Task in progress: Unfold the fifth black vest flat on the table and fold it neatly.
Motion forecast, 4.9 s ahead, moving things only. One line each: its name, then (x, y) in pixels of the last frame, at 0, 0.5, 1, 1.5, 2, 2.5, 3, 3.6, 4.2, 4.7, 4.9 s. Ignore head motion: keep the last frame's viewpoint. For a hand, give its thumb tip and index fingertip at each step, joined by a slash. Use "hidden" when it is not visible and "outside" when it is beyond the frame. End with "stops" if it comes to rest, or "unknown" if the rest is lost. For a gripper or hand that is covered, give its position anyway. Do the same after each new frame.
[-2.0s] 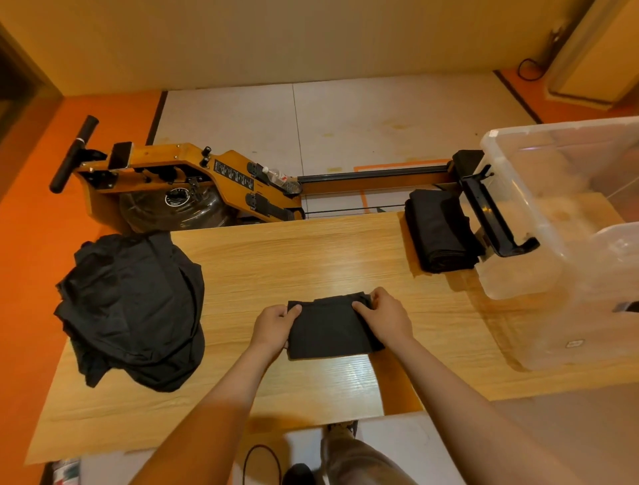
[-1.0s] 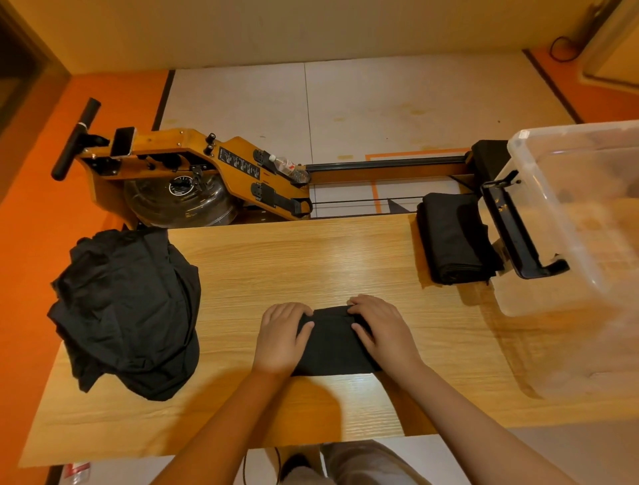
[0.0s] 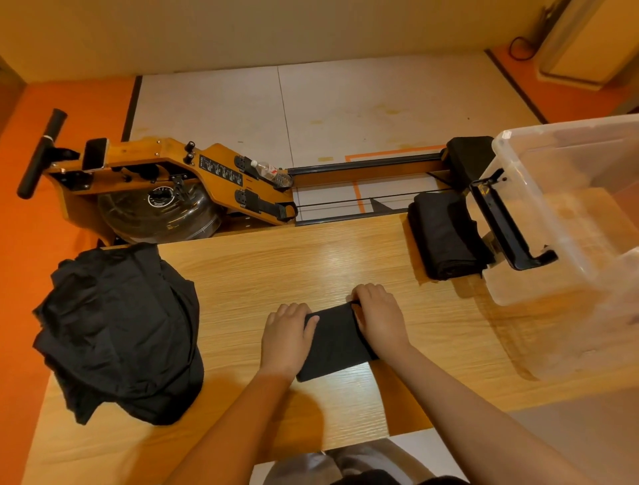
folded black vest: (334, 341) (336, 341) (341, 338) (334, 336) (337, 359) (367, 321) (430, 246) (386, 264) (385, 255) (388, 246) (391, 241)
left hand: (315, 311)/(312, 314) (304, 325)/(303, 316) (334, 352)/(336, 332) (327, 335)/(315, 310) (325, 346)/(319, 331) (361, 299)/(358, 287) (443, 198)/(440, 201) (401, 227)/(397, 231) (383, 268)/(378, 244) (393, 260)/(381, 233) (394, 256)/(381, 231)
right hand: (359, 307)/(354, 302) (366, 312)/(357, 301) (364, 327)/(353, 309) (338, 329)/(336, 307) (342, 335)/(344, 320) (384, 315)/(394, 317) (472, 247)/(466, 244) (418, 273)/(414, 269) (388, 299)/(385, 276) (390, 293)/(405, 259) (397, 295)/(398, 271)

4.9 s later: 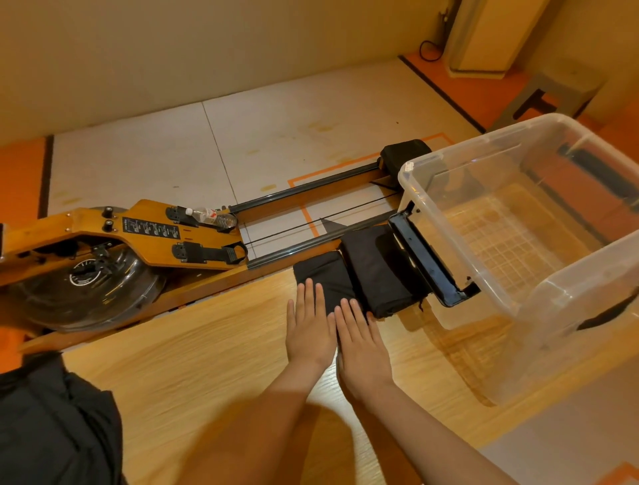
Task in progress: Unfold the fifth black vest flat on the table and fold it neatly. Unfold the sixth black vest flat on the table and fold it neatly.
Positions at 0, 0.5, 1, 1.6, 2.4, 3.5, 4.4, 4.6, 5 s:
black V-neck vest: (55, 425) (55, 425) (55, 425) (55, 425) outside (125, 335) outside outside (211, 466)
left hand: (329, 311)/(314, 281) (337, 344)/(326, 307) (228, 401)/(210, 358) outside outside/(37, 482) outside (140, 381)/(145, 387) (144, 410)/(129, 387) (189, 479)/(193, 450)
right hand: (343, 348)/(342, 317) (335, 340)/(344, 302) (240, 392)/(241, 340) outside/(47, 444) (38, 482)/(37, 464) outside (206, 373)/(200, 333) (204, 428)/(192, 394) outside

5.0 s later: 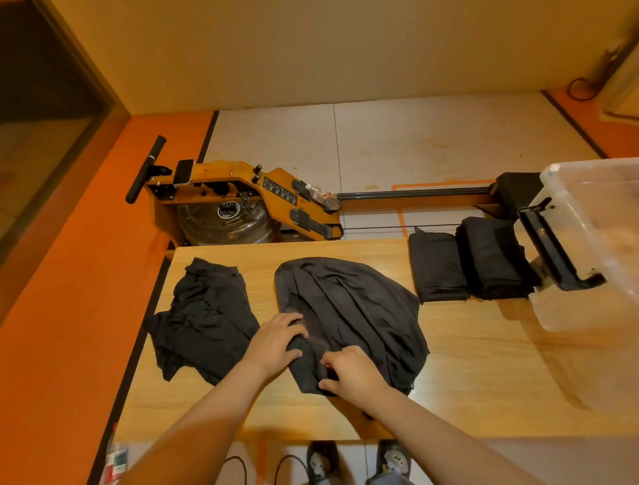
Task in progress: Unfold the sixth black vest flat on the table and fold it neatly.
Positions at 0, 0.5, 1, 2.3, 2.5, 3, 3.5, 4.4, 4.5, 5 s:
black V-neck vest: (349, 322) (355, 328) (383, 295) (384, 261) (381, 263) (377, 255) (377, 266) (382, 270) (384, 264) (400, 207)
left hand: (304, 350)/(308, 334) (302, 332)/(302, 326) (341, 239)/(326, 240) (448, 73)/(447, 87) (423, 80)/(423, 91) (356, 79)/(360, 89) (327, 117)/(321, 138) (327, 127)/(332, 107) (326, 113)/(330, 107) outside
right hand: (316, 378)/(325, 362) (368, 301)/(387, 314) (452, 178)/(472, 201) (418, 274)/(438, 272) (423, 282)/(424, 290) (489, 218)/(474, 215) (462, 226)/(458, 210) (480, 166)/(487, 147) (494, 144)/(503, 123) outside

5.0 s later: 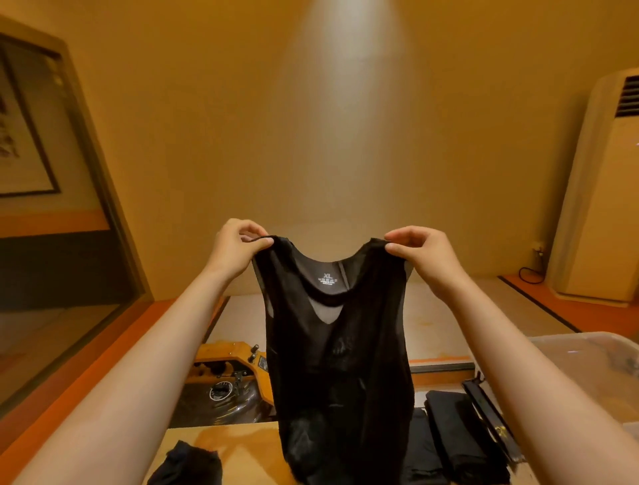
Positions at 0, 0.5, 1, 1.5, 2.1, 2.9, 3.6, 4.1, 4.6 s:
black V-neck vest: (339, 375) (330, 301) (326, 284) (296, 316) hidden outside (302, 478) (302, 475) outside
left hand: (272, 235)/(268, 238) (245, 149)/(249, 147) (218, 129)/(225, 121) (190, 140)/(199, 139) outside/(58, 90) (254, 378)/(254, 379) (266, 361)/(265, 364) (267, 369)/(267, 370) (288, 415)/(281, 390)
right hand: (387, 245)/(384, 237) (397, 140)/(388, 136) (399, 112)/(393, 111) (395, 106)/(387, 116) (443, 15)/(425, 27) (355, 364)/(356, 373) (351, 355)/(351, 359) (348, 363)/(350, 368) (339, 407)/(343, 395)

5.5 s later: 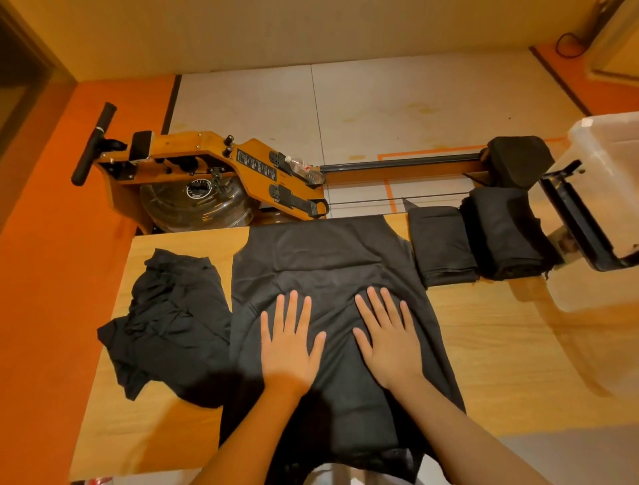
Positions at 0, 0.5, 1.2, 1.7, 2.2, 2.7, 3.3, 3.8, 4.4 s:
black V-neck vest: (334, 325) (335, 332) (332, 333) (332, 333) (333, 334) (342, 341) (355, 339) (376, 319) (403, 230)
crumpled black vest: (175, 325) (175, 325) (148, 304) (155, 322) stops
left hand: (320, 329)/(303, 302) (289, 345)/(270, 314) (206, 321)/(193, 296) (240, 411)/(220, 374) (224, 438)/(218, 450) (208, 445)/(210, 449) (193, 458)/(192, 445) (144, 432)/(145, 406) outside
right hand: (359, 326)/(362, 298) (368, 352)/(368, 316) (361, 366)/(365, 335) (385, 389)/(382, 350) (463, 425)/(473, 442) (511, 413)/(517, 413) (563, 399)/(553, 388) (635, 343)/(631, 303) outside

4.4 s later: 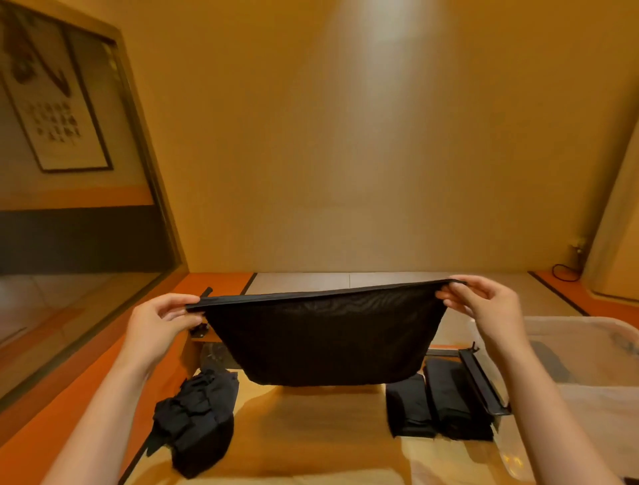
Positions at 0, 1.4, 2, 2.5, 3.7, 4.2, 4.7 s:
black V-neck vest: (324, 337) (308, 234) (302, 358) (305, 443) (300, 338) (285, 268) (274, 392)
left hand: (201, 319)/(202, 299) (206, 164)/(212, 163) (189, 357)/(197, 358) outside (203, 267)/(208, 267) (177, 203)/(185, 201) (135, 392)/(145, 391)
right hand: (452, 284)/(447, 279) (398, 157)/(394, 154) (409, 345)/(401, 341) outside (397, 277)/(393, 273) (394, 212)/(387, 207) (399, 384)/(398, 385)

